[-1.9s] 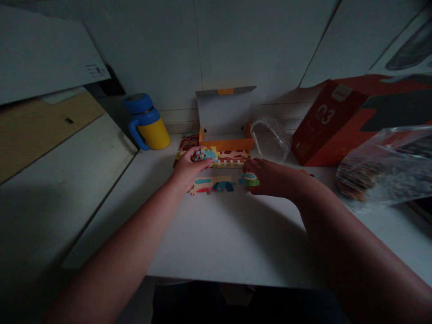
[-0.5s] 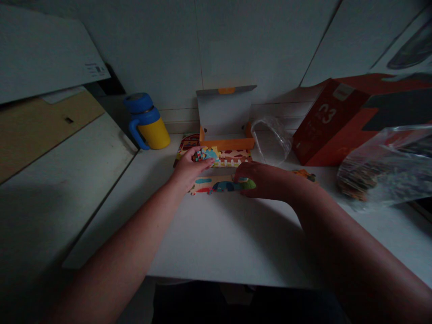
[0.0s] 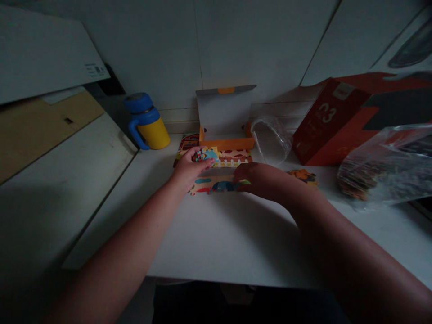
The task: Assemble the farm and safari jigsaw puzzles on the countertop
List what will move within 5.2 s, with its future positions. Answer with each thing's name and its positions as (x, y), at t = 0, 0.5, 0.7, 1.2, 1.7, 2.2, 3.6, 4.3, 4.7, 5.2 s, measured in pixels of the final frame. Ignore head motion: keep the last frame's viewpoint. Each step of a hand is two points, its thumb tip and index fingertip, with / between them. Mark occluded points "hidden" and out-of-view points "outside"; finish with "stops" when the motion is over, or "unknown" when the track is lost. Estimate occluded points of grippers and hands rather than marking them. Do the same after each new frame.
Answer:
stack of jigsaw pieces: (206, 155) (206, 156) (206, 156) (213, 160) (214, 159) (205, 154) (206, 156) (208, 156) (216, 165) (214, 164)
green tree jigsaw piece: (245, 182) hidden hidden hidden (260, 175) stops
blue elephant jigsaw piece: hidden hidden hidden hidden (236, 153) (225, 200) (234, 188) stops
left hand: (215, 161)/(205, 150) (215, 161)/(206, 150) (215, 161)/(206, 150) (224, 169)/(215, 153) (221, 161)/(215, 151) (212, 155)/(204, 148) (214, 157)/(207, 150) (215, 159)/(210, 151) (228, 173)/(225, 159) (225, 170)/(222, 157)
right hand: (240, 190)/(234, 185) (237, 189)/(233, 180) (239, 187)/(236, 177) (237, 171)/(236, 166) (239, 155)/(244, 157) (226, 194)/(218, 183) (247, 197)/(240, 182) (240, 179)/(235, 171) (231, 176)/(228, 162) (235, 170)/(240, 167)

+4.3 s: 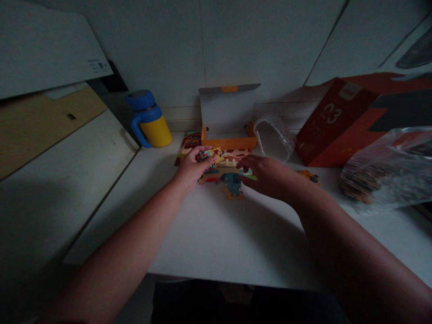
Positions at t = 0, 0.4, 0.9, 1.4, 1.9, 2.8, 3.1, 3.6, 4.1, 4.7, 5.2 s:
stack of jigsaw pieces: (210, 155) (218, 164) (217, 163) (210, 155) (209, 155) (210, 155) (210, 155) (210, 155) (209, 156) (216, 161) (217, 164)
yellow and red jigsaw piece: hidden (232, 168) (236, 169) (235, 180) (223, 193) (217, 193) stops
left hand: (218, 158)/(212, 150) (230, 172)/(227, 158) (227, 169)/(224, 156) (219, 158)/(213, 149) (218, 158)/(212, 149) (219, 158)/(212, 149) (219, 158)/(212, 150) (219, 159)/(212, 150) (218, 158)/(212, 150) (226, 167)/(223, 155) (228, 171)/(227, 154)
right hand: (243, 179)/(237, 170) (233, 175)/(231, 162) (238, 169)/(243, 167) (236, 176)/(235, 170) (226, 181)/(229, 187) (219, 202)/(219, 189) (221, 199)/(218, 192) (225, 198)/(211, 190) (226, 198)/(218, 187) (228, 168)/(233, 168) (232, 163)/(237, 168)

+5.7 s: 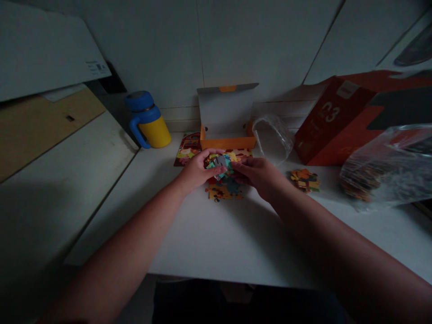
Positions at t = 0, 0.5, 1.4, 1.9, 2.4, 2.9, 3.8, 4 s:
stack of jigsaw pieces: (214, 163) (205, 153) (191, 144) (190, 142) (189, 141) (181, 140) (184, 140) (186, 140)
yellow, teal and gray jigsaw piece: (228, 161) (225, 187) (194, 209) (182, 209) stops
tree trunk jigsaw piece: hidden hidden hidden hidden (308, 182) (312, 193) (295, 207) (292, 225)
left hand: (226, 170)/(223, 154) (211, 154)/(204, 145) (196, 144)/(188, 136) (196, 144)/(188, 136) (194, 142)/(185, 134) (186, 140)/(177, 133) (187, 139)/(179, 132) (189, 141)/(181, 132)
right hand: (228, 163)/(236, 169) (224, 189)/(227, 191) (202, 213)/(202, 209) (190, 212)/(188, 206) (303, 186)/(304, 175) (306, 205)/(314, 185) (302, 218)/(295, 205) (306, 216)/(279, 210)

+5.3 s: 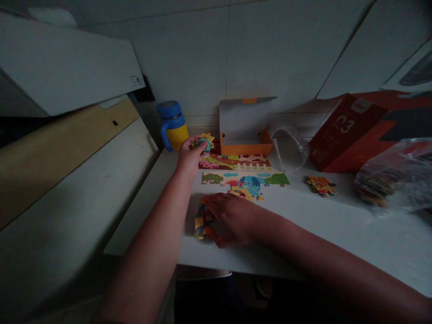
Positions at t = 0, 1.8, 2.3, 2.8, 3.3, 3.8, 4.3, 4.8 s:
tree trunk jigsaw piece: (206, 211) (207, 191) stops
orange patterned jigsaw piece: (321, 184) (321, 184) (298, 186) (273, 187) (241, 186) (220, 192) (219, 190) (220, 194)

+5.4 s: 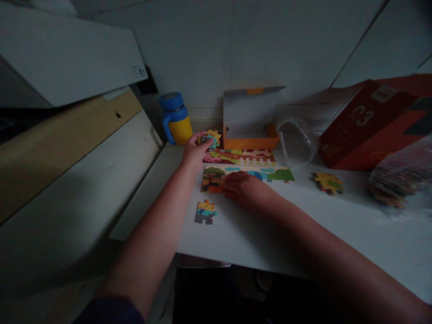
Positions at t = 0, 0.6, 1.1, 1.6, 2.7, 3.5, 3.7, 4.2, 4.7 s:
orange patterned jigsaw piece: (221, 187) (226, 187) (231, 187) stops
yellow and green jigsaw piece: (328, 183) (328, 183) (328, 183) hidden (277, 216) (265, 216) (264, 217) (263, 217) (260, 204)

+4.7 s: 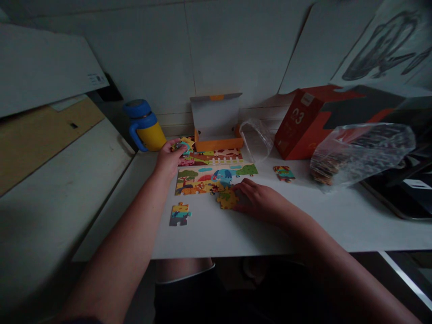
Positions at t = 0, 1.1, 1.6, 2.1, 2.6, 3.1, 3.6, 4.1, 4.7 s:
yellow and green jigsaw piece: (227, 199) (228, 199) (226, 206) (227, 207) (225, 204) (219, 202) (214, 201) (237, 216) (237, 216)
right hand: (236, 207)/(233, 191) (237, 210)/(233, 194) (241, 215)/(235, 201) (237, 206)/(233, 194) (236, 210)/(230, 205) (231, 199)/(226, 196) (224, 207)/(215, 199) (268, 194)/(272, 182) (288, 183)/(291, 169)

